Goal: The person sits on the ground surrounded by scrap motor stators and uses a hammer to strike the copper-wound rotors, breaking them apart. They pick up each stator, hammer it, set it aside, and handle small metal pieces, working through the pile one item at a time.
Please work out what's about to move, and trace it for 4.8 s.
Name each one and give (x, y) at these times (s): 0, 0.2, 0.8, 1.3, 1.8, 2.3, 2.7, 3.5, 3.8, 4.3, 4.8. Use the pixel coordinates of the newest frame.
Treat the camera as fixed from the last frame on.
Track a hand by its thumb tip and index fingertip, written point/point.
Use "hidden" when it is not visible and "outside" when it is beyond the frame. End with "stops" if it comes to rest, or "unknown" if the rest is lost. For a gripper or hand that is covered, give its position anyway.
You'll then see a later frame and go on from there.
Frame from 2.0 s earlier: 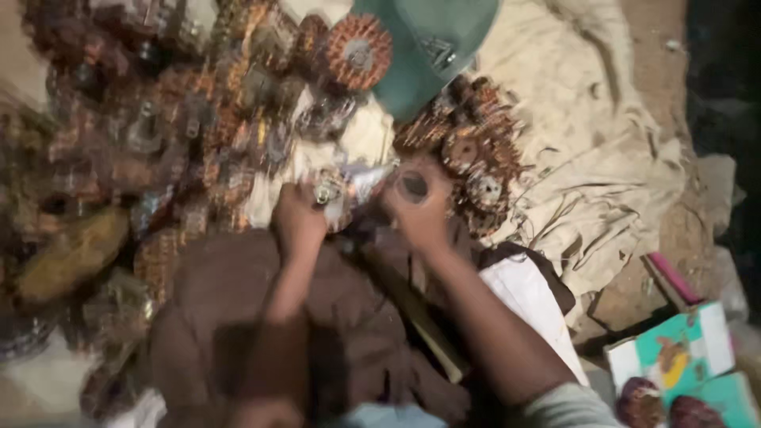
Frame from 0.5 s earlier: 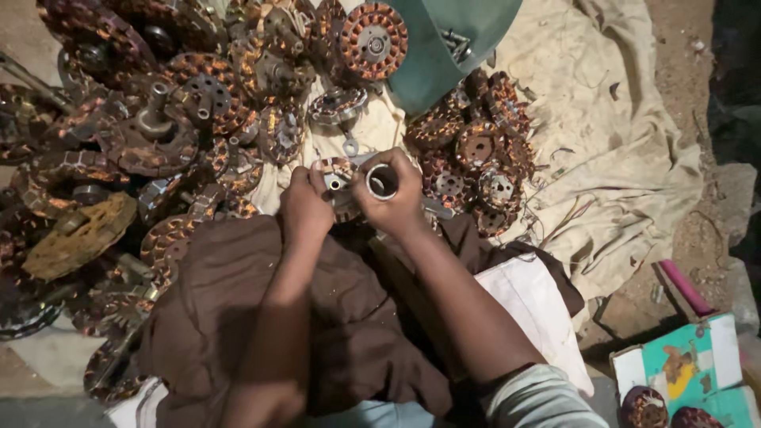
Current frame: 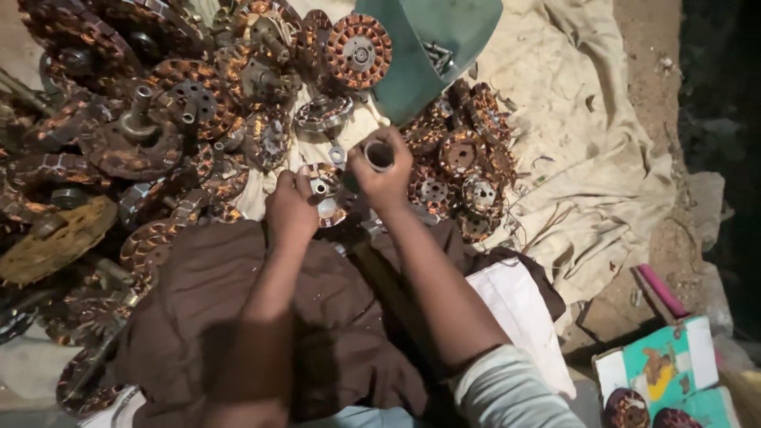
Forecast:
copper-wound stator with silver centre: (319, 196) (318, 195) (321, 196) (327, 194) (339, 183) (371, 186) (361, 189) (355, 177) (350, 173) (318, 185) (381, 190)
short grey metal pipe: (378, 156) (371, 159) (415, 185) (406, 231) (398, 178) hidden hidden hidden hidden (403, 214) hidden
brass-coloured metal shaft: (320, 188) (318, 188) (319, 186) (328, 184) (346, 188) (387, 188) (360, 183) (354, 164) hidden hidden hidden
left hand: (305, 170)/(301, 184) (305, 169)/(301, 182) (305, 170)/(302, 183) (306, 168)/(301, 176) (312, 157)/(313, 162) (354, 161)/(338, 166) (376, 150)/(344, 134) (367, 152)/(353, 123) (351, 147)/(342, 141) (306, 144)/(343, 135) (387, 174)/(378, 149)
right hand: (353, 156)/(367, 153) (348, 159)/(360, 154) (386, 184)/(401, 177) (377, 226)/(393, 220) (376, 188)/(391, 162) (350, 204)/(366, 168) (364, 195)/(371, 176) (346, 208)/(339, 180) (359, 204)/(357, 174) (398, 228)/(413, 184) (350, 211)/(360, 174)

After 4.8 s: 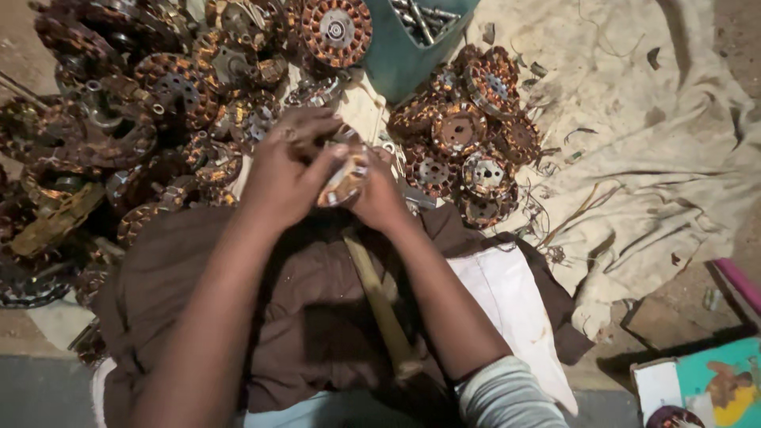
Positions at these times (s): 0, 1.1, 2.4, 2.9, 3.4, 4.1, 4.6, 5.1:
copper-wound stator with silver centre: (335, 169) (363, 154) (375, 156) (382, 152) (380, 152) (379, 155) (372, 156) (381, 152)
large hammer with wooden handle: (376, 295) (386, 293) (570, 330) (619, 290) (631, 280) (427, 247) (344, 307) (380, 294)
brass-coloured metal shaft: hidden (369, 133) (388, 129) (396, 126) (393, 126) hidden hidden hidden
left hand: (336, 150)/(332, 125) (350, 104)/(344, 122) (354, 101)/(354, 124) (361, 101)/(361, 122) (358, 99)/(361, 119) (358, 98)/(357, 120) (353, 106)/(355, 127) (359, 105)/(358, 127)
right hand: (330, 193)/(339, 154) (354, 252)/(369, 235) (587, 163)/(616, 135) outside (631, 131)/(652, 78) (454, 177)/(461, 107) (397, 157)/(413, 108) (407, 179)/(436, 101)

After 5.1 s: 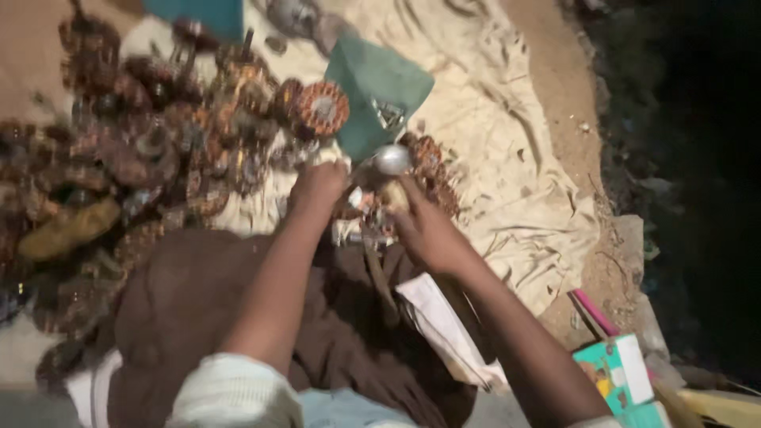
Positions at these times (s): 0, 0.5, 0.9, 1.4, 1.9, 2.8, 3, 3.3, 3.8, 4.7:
large hammer with wooden handle: (420, 235) (420, 224) (564, 196) (560, 207) (536, 203) (472, 194) (491, 197) (498, 190) (450, 224) (417, 255)
right hand: (405, 198)/(418, 157) (412, 190)/(425, 159) (522, 180)/(563, 127) (511, 199)/(552, 159) (513, 187)/(534, 163) (455, 181)/(451, 167) (425, 199)/(435, 169) (478, 197)/(488, 180) (441, 213)/(449, 182) (395, 227)/(399, 193)

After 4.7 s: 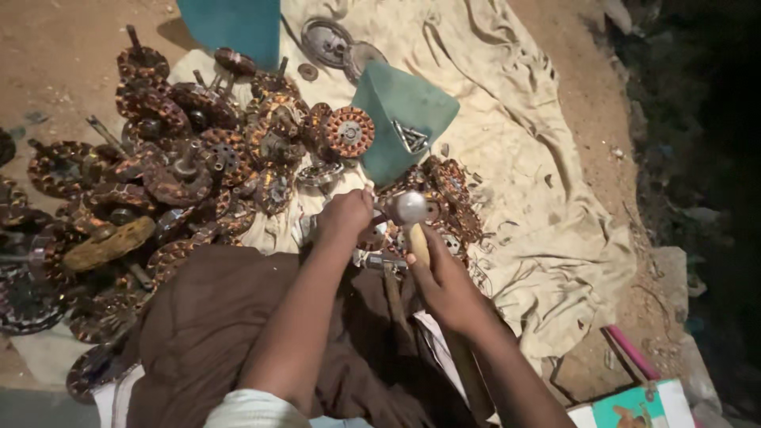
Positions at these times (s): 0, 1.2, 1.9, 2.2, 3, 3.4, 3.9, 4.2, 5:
large hammer with wooden handle: (435, 285) (455, 268) (519, 223) (448, 270) (479, 255) (479, 250) (493, 242) (448, 287) (501, 247)
right hand: (414, 256)/(419, 222) (447, 239)/(449, 214) (501, 243)/(510, 210) (442, 239)/(438, 226) (466, 257)/(472, 227) (470, 255)/(472, 226) (481, 249)/(488, 214) (435, 257)/(439, 227) (479, 261)/(498, 221)

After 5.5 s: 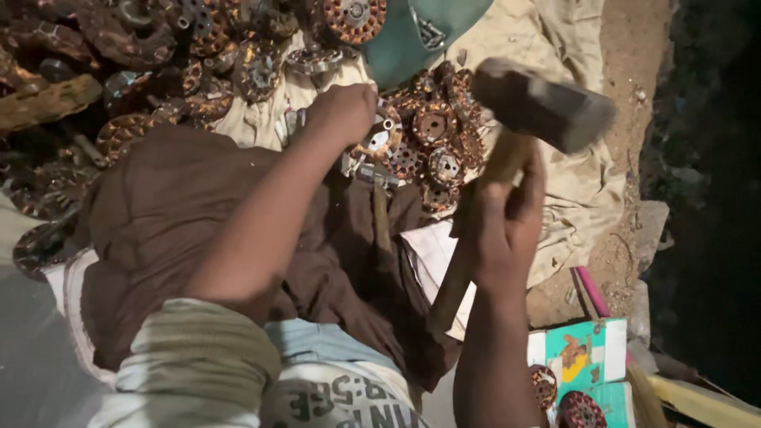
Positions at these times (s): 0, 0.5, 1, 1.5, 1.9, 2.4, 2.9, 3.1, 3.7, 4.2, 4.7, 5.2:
copper-wound stator with silver centre: (376, 136) (376, 134) (376, 132) (369, 128) (361, 133) (269, 220) (298, 275) (301, 274) (300, 274) (306, 253) stops
short grey metal pipe: hidden hidden hidden hidden hidden (302, 172) (302, 172) (290, 151) (284, 166) (376, 210) (343, 223) (325, 200)
large hammer with wooden handle: (496, 184) (466, 195) (468, 179) (440, 211) (386, 253) (340, 239) (355, 234) stops
brass-coloured metal shaft: (388, 125) (386, 121) (388, 126) hidden hidden hidden hidden hidden hidden hidden (390, 228) (400, 217)
left hand: (371, 87)/(365, 103) (371, 83)/(361, 104) (368, 78)/(362, 98) (370, 82)/(353, 93) (351, 95)/(343, 113) (236, 181)/(268, 189) (314, 265)/(293, 265) (317, 264)/(293, 262) (319, 262)/(293, 263) (342, 231)/(316, 170) (304, 223)/(305, 209) (348, 230)/(341, 163)
right hand: (484, 193)/(514, 153) (453, 198)/(473, 158) (455, 188)/(480, 147) (431, 192)/(441, 161) (375, 223)/(394, 195) (314, 199)/(325, 159) (311, 182)/(309, 156) (291, 169)/(316, 164) (302, 182)/(312, 189) (395, 223)/(389, 246) (438, 220)/(423, 236) (450, 224)/(430, 249)

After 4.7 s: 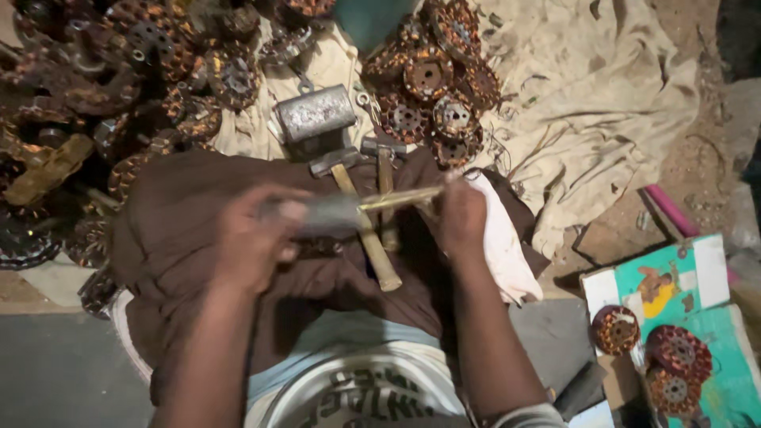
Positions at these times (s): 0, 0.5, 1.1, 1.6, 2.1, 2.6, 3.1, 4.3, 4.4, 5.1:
short grey metal pipe: (319, 214) (306, 192) (296, 173) stops
brass-coloured metal shaft: (402, 199) (407, 185) (381, 214) (365, 210) (350, 209) (338, 241) (344, 208) (314, 210) (325, 217) (328, 231)
left hand: (303, 217)/(305, 202) (350, 214)/(321, 146) (329, 230)/(335, 219) (351, 256)/(360, 250) (351, 245)/(358, 235) (342, 213)/(346, 229) (345, 187)/(348, 209) (296, 148)/(308, 167) (305, 155)/(314, 175) (311, 164)/(311, 185)
right hand: (451, 177)/(441, 198) (463, 179)/(448, 211) (396, 212)/(401, 190) (391, 216)/(410, 175) (354, 219)/(364, 222) (344, 236)/(358, 235) (354, 213)/(353, 204) (379, 182)/(386, 185) (368, 195)/(375, 190) (340, 201)/(345, 198)

